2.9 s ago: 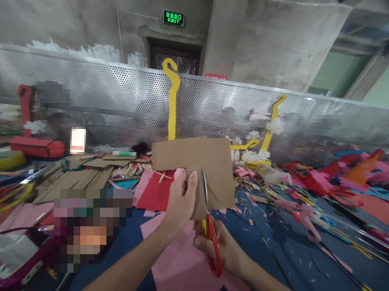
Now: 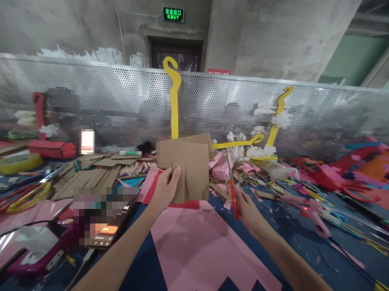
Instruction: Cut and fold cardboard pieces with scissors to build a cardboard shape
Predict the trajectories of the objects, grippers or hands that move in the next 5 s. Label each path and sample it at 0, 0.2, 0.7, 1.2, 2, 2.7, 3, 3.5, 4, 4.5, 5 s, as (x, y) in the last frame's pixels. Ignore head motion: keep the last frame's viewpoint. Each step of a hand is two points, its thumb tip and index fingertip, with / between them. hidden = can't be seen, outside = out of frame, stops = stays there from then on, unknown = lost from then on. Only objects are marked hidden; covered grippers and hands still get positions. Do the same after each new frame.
red and yellow handled scissors: (232, 186) (230, 185) (229, 196) (228, 205) (235, 221) (235, 221) (235, 221) (226, 208) (234, 187) (208, 205) (212, 205)
brown cardboard sheet: (186, 168) (187, 169) (181, 166) (183, 166) (203, 180) (204, 179) (203, 192) (186, 160) (175, 152) (182, 151) (200, 164)
small cardboard strip: (179, 186) (180, 188) (175, 185) (177, 185) (191, 199) (179, 215) stops
left hand: (179, 168)/(180, 178) (180, 171)/(183, 178) (174, 169)/(177, 176) (176, 169)/(178, 177) (192, 181)/(197, 180) (168, 164)/(179, 168) (190, 197)/(189, 197) (173, 166)/(172, 162) (165, 163)/(162, 158) (172, 164)/(169, 160) (192, 177)/(189, 177)

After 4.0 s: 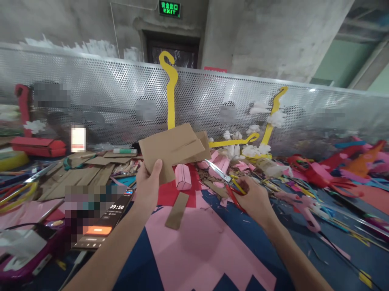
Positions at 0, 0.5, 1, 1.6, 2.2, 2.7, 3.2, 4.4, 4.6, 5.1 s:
red and yellow handled scissors: (231, 184) (205, 202) (209, 202) (209, 202) (208, 202) (206, 205) (205, 205) (207, 204) (222, 191) (257, 183)
brown cardboard sheet: (171, 149) (179, 148) (197, 161) (198, 161) (199, 164) (198, 164) (198, 163) (182, 146) (171, 139) (194, 161)
left hand: (161, 160)/(158, 155) (168, 161)/(165, 157) (189, 174)/(185, 174) (189, 175)/(185, 173) (189, 177)/(187, 173) (190, 177)/(186, 171) (188, 178)/(185, 171) (177, 168)/(170, 158) (166, 160)/(160, 149) (185, 176)/(183, 172)
right hand: (229, 187)/(237, 185) (212, 213)/(202, 199) (209, 207)/(204, 209) (210, 207)/(206, 210) (210, 207)/(203, 208) (205, 208)/(200, 213) (203, 209)/(200, 215) (205, 223)/(203, 210) (220, 194)/(216, 190) (238, 185)/(239, 179)

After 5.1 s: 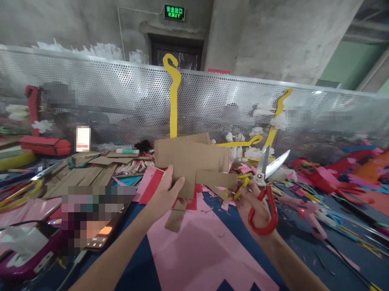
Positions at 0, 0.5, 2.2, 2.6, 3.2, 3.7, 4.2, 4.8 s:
red and yellow handled scissors: (260, 188) (247, 198) hidden (210, 207) (207, 208) (219, 201) (223, 208) (230, 218)
brown cardboard sheet: (196, 163) (206, 170) (200, 180) (199, 181) (199, 179) (178, 147) (204, 165) (206, 170)
small cardboard strip: hidden hidden hidden hidden hidden (181, 165) (209, 190) (210, 193)
left hand: (186, 178)/(185, 173) (193, 183)/(193, 168) (180, 179)/(187, 168) (179, 179)/(186, 168) (180, 177)/(184, 165) (162, 162)/(159, 154) (183, 177)/(183, 170) (184, 179)/(184, 172)
right hand: (240, 188)/(242, 183) (232, 202)/(224, 198) unknown

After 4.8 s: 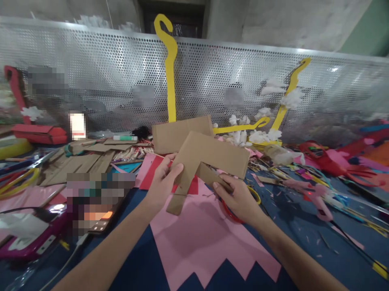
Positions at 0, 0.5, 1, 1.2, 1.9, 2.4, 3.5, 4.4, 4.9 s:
brown cardboard sheet: (207, 154) (184, 135) (189, 158) stops
small cardboard strip: (177, 200) (177, 200) (177, 200) (182, 196) (181, 175) (196, 190) (199, 200) (205, 207) (202, 202)
small cardboard strip: (212, 178) (214, 177) (218, 177) (219, 177) (221, 171) (210, 187) (211, 177) (205, 178) (200, 190)
left hand: (183, 164)/(183, 156) (170, 155)/(167, 154) (173, 166)/(172, 166) (189, 185)/(184, 184) (184, 164)/(187, 159) (197, 176)/(201, 173) (193, 190)/(192, 175) (200, 209)/(194, 199) (189, 207)/(183, 195)

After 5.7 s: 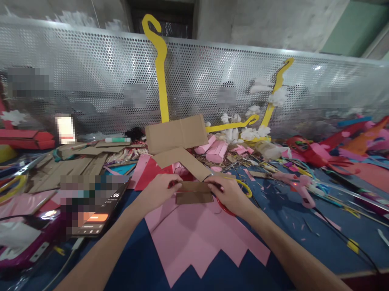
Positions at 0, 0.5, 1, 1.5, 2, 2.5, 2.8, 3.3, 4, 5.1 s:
small cardboard strip: (194, 198) (194, 198) (194, 198) (194, 198) (194, 198) (192, 200) (200, 190) (209, 172) (199, 176) (197, 193)
small cardboard strip: (195, 187) (195, 188) (200, 172) (195, 179) (191, 184) (183, 182) (183, 182) (195, 200) (199, 205) (194, 205)
left hand: (181, 183)/(183, 188) (183, 189)/(180, 188) (184, 194)/(184, 190) (185, 175)/(187, 179) (189, 172)/(189, 178) (186, 172)/(183, 182) (187, 173)/(183, 183) (195, 193)/(194, 178) (189, 212)/(187, 198) (182, 188)/(187, 193)
right hand: (212, 184)/(204, 184) (212, 184)/(205, 183) (216, 176)/(213, 171) (213, 177)/(213, 176) (202, 193)/(207, 196) (202, 204)/(197, 194) (202, 196)/(201, 194) (217, 173)/(218, 175) (213, 180)/(209, 180) (215, 189)/(214, 194)

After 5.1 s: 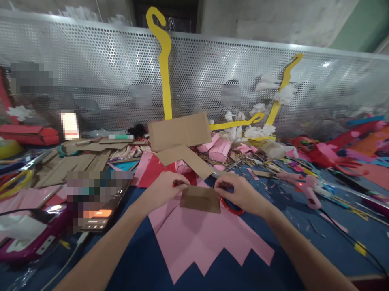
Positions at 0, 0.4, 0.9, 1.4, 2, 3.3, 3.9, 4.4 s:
red and yellow handled scissors: (231, 196) (231, 196) (227, 189) (227, 188) (252, 156) (215, 182) (202, 191) (205, 189)
small cardboard strip: (201, 192) (201, 192) (194, 176) (190, 173) (171, 163) (178, 158) (162, 165) (165, 166)
left hand: (185, 186)/(190, 191) (185, 186)/(190, 187) (193, 176)/(195, 178) (191, 171)/(191, 173) (186, 166)/(182, 169) (186, 168)/(185, 163) (182, 163)/(179, 161) (184, 165)/(181, 159)
right hand: (218, 188)/(217, 192) (218, 188)/(217, 192) (222, 181)/(224, 181) (236, 194)/(230, 185) (255, 162)/(265, 152) (211, 190)/(218, 187) (197, 205)/(201, 194) (199, 200)/(207, 193)

